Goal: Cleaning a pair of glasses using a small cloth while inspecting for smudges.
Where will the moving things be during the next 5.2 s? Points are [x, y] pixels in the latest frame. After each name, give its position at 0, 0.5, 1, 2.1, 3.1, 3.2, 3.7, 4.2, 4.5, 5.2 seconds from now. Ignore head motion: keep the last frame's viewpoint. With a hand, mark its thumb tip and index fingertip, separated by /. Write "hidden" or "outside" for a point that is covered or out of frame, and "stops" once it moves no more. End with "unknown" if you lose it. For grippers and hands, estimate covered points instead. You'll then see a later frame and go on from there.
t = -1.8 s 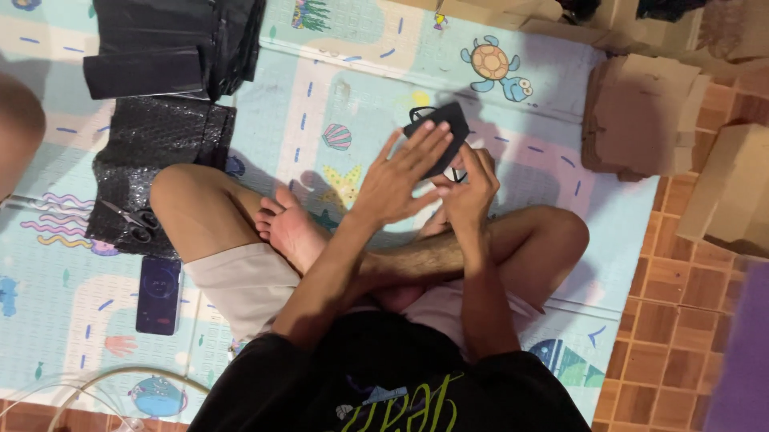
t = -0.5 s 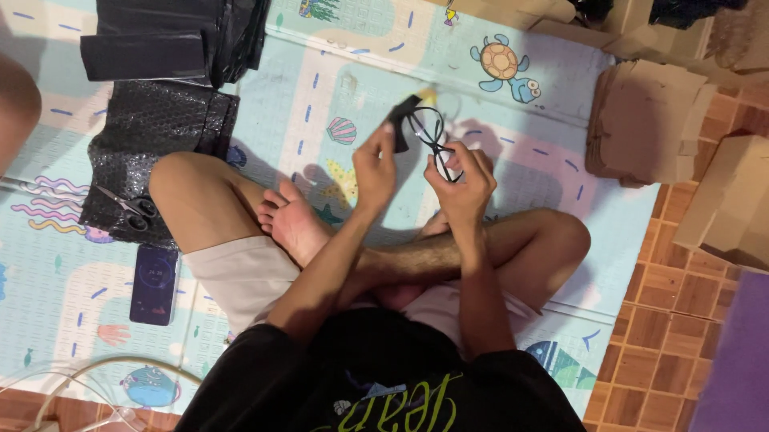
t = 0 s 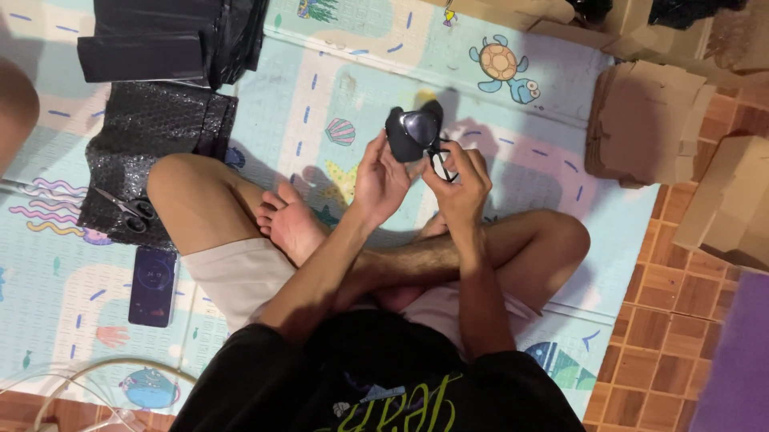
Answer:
black-framed glasses: [433, 145] [438, 144] [431, 146] [447, 132] [396, 119] [400, 124] [424, 138] [427, 149] [424, 154] [421, 166]
small black cleaning cloth: [411, 130] [425, 136] [416, 125] [404, 214] [428, 170] [453, 159] [491, 153] [449, 132] [439, 143] [436, 147]
left hand: [381, 133]/[404, 127] [388, 131]/[430, 132] [368, 126]/[413, 126] [433, 155]/[438, 142] [387, 127]/[407, 124] [387, 127]/[407, 132] [414, 143]/[428, 150] [416, 154]/[425, 162] [412, 157]/[426, 162] [412, 164]/[417, 173]
right hand: [430, 164]/[443, 143] [436, 160]/[450, 145] [428, 163]/[440, 142] [439, 148]/[459, 133] [442, 153]/[444, 153] [470, 145]/[465, 142] [522, 140]/[503, 137] [451, 153]/[457, 136] [435, 178]/[430, 153] [437, 190]/[426, 162]

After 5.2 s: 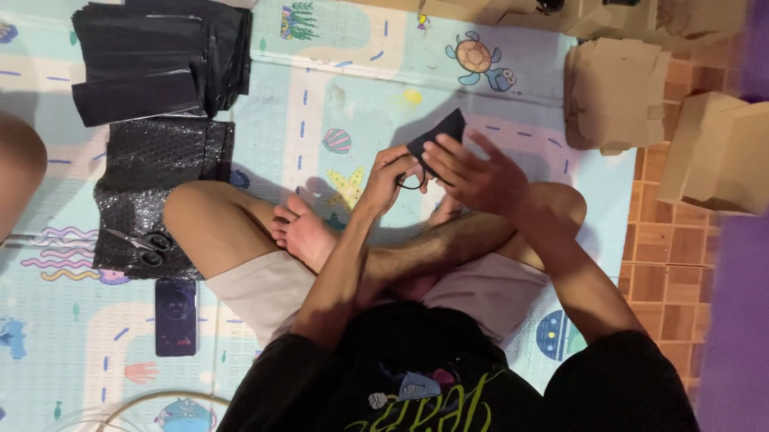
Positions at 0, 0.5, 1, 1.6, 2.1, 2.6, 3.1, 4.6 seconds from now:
black-framed glasses: [423, 160] [425, 155] [428, 156] [428, 164] [424, 169] [424, 165] [427, 154] [438, 164]
small black cleaning cloth: [437, 138] [438, 151] [445, 147] [452, 156] [444, 144] [442, 148] [457, 147] [463, 171]
left hand: [414, 159]/[421, 167] [413, 157]/[422, 164] [418, 161]/[426, 164] [422, 167]/[430, 171] [420, 165]/[428, 171] [418, 165]/[424, 169] [417, 161]/[423, 164] [432, 168]/[436, 171]
right hand: [443, 180]/[428, 155] [448, 186]/[436, 162] [447, 184]/[439, 157] [445, 176]/[441, 160] [444, 181]/[434, 155] [441, 183]/[431, 158] [454, 183]/[446, 159] [495, 161]/[467, 161]

